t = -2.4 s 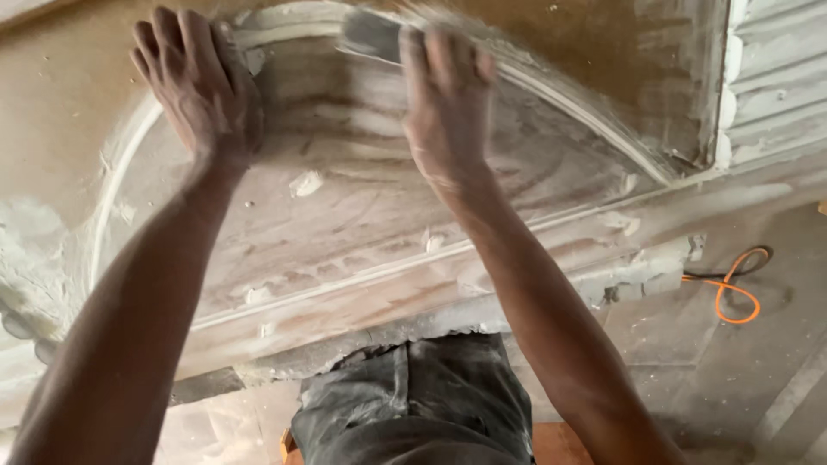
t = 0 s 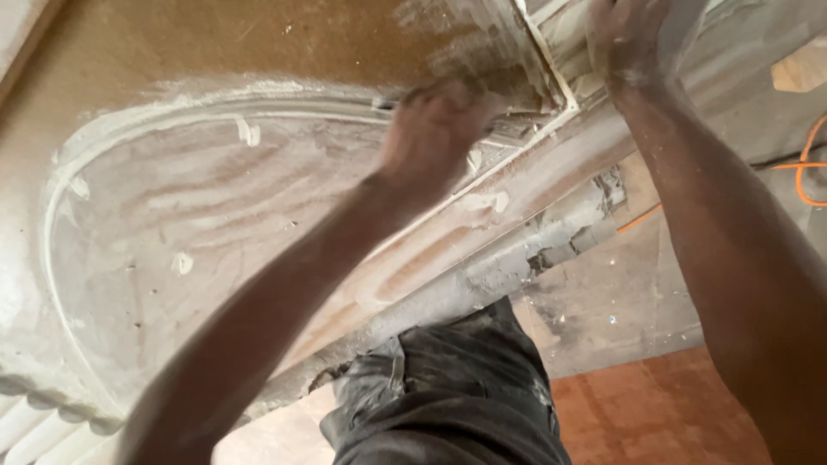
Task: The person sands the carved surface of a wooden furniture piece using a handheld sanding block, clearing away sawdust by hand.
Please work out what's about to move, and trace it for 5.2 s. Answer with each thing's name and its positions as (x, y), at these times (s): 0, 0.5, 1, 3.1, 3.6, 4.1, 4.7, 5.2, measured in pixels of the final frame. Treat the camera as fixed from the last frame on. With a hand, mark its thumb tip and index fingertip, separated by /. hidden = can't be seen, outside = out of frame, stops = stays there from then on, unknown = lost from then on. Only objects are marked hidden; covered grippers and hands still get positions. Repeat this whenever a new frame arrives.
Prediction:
gray sanding block: (429, 108) (457, 126) (489, 173) (511, 149) (558, 116) (515, 155) (520, 139) (303, 115)
left hand: (468, 131)/(483, 128) (496, 137)/(521, 131) (538, 139)/(558, 124) (510, 147)/(531, 155) (572, 127)/(580, 124) (515, 158)/(534, 155) (526, 146)/(547, 144) (354, 132)/(359, 136)

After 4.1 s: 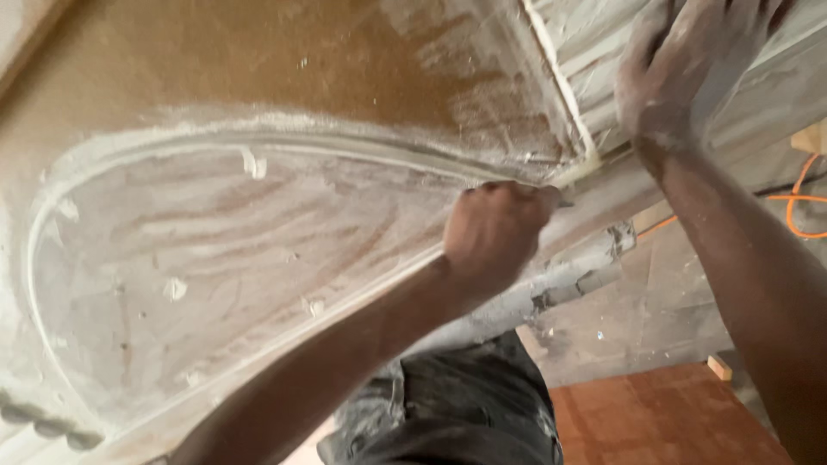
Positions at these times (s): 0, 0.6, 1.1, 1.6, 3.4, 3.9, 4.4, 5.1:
gray sanding block: (530, 198) (537, 183) (313, 153) (347, 153) (358, 130) (423, 156) (50, 228) (31, 260)
left hand: (531, 202)/(549, 199) (544, 192)/(564, 191) (366, 172)/(371, 176) (418, 193)/(402, 147) (393, 160)/(404, 129) (445, 188)/(472, 161) (85, 239)/(76, 195) (54, 252)/(63, 233)
right hand: (677, 15)/outside (670, 28)/outside (674, 17)/outside (671, 19)/(678, 10) unknown

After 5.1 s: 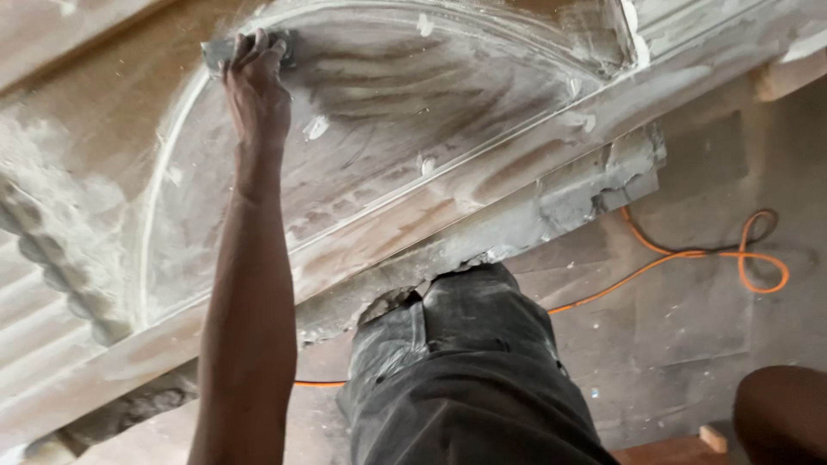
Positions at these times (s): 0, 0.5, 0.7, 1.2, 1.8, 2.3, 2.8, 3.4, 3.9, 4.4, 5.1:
gray sanding block: (248, 52) (251, 48) (251, 52) (368, 20) (234, 67) (195, 117) (191, 135) (293, 32) (207, 72) (167, 125) (163, 172)
left hand: (270, 48)/(281, 39) (268, 68)/(286, 42) (271, 77)/(284, 42) (411, 51)/(415, 25) (260, 84)/(249, 31) (210, 116)/(211, 97) (201, 143)/(216, 143) (285, 101)/(285, 51) (174, 186)/(170, 178) (169, 227)/(158, 215) (125, 288)/(116, 277)
right hand: (756, 119)/(757, 104) (689, 116)/(700, 96) (653, 67)/(663, 44) outside outside outside outside (318, 26)/(293, 11) (190, 90)/(188, 88) (172, 140)/(166, 136) (155, 179)/(164, 183)

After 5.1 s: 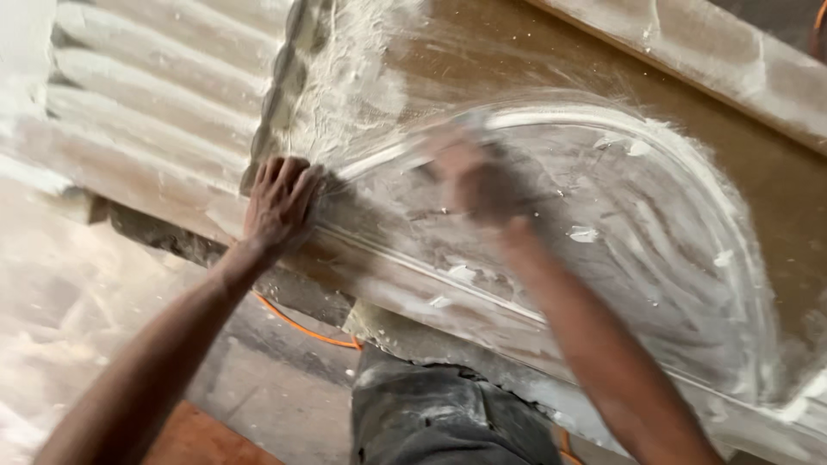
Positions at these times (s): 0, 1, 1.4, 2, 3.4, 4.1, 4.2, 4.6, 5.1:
gray sanding block: (452, 139) (329, 187) (465, 130) (340, 172) (716, 245) (727, 351) (703, 271) (748, 346) (765, 313)
left hand: (308, 179)/(309, 161) (254, 183)/(244, 152) (249, 181)/(231, 149) (253, 185)/(238, 154) (389, 213)/(404, 172) (455, 215)/(480, 173) (506, 208)/(532, 167) (524, 203)/(548, 166) (516, 185)/(530, 140)
right hand: (445, 143)/(436, 141) (338, 198)/(332, 202) (423, 156)/(413, 147) (309, 235)/(306, 201) (670, 206)/(731, 202) (700, 291)/(756, 318) (665, 240)/(722, 244) (715, 301)/(757, 298) (700, 264)/(744, 254)

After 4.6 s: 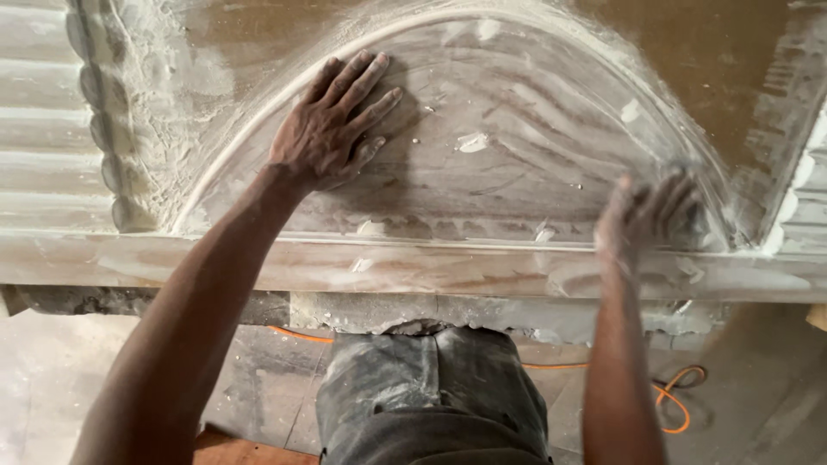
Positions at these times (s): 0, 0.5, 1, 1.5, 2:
gray sanding block: (680, 199) (677, 158) (657, 144) (651, 117) (653, 143)
left hand: (387, 135)/(399, 87) (372, 119)/(369, 67) (351, 99)/(336, 50) (335, 98)/(327, 49) (335, 113)/(324, 48)
right hand: (627, 165)/(680, 146) (593, 131)/(646, 104) (597, 112)/(628, 86) (581, 117)/(628, 86) (592, 134)/(620, 110)

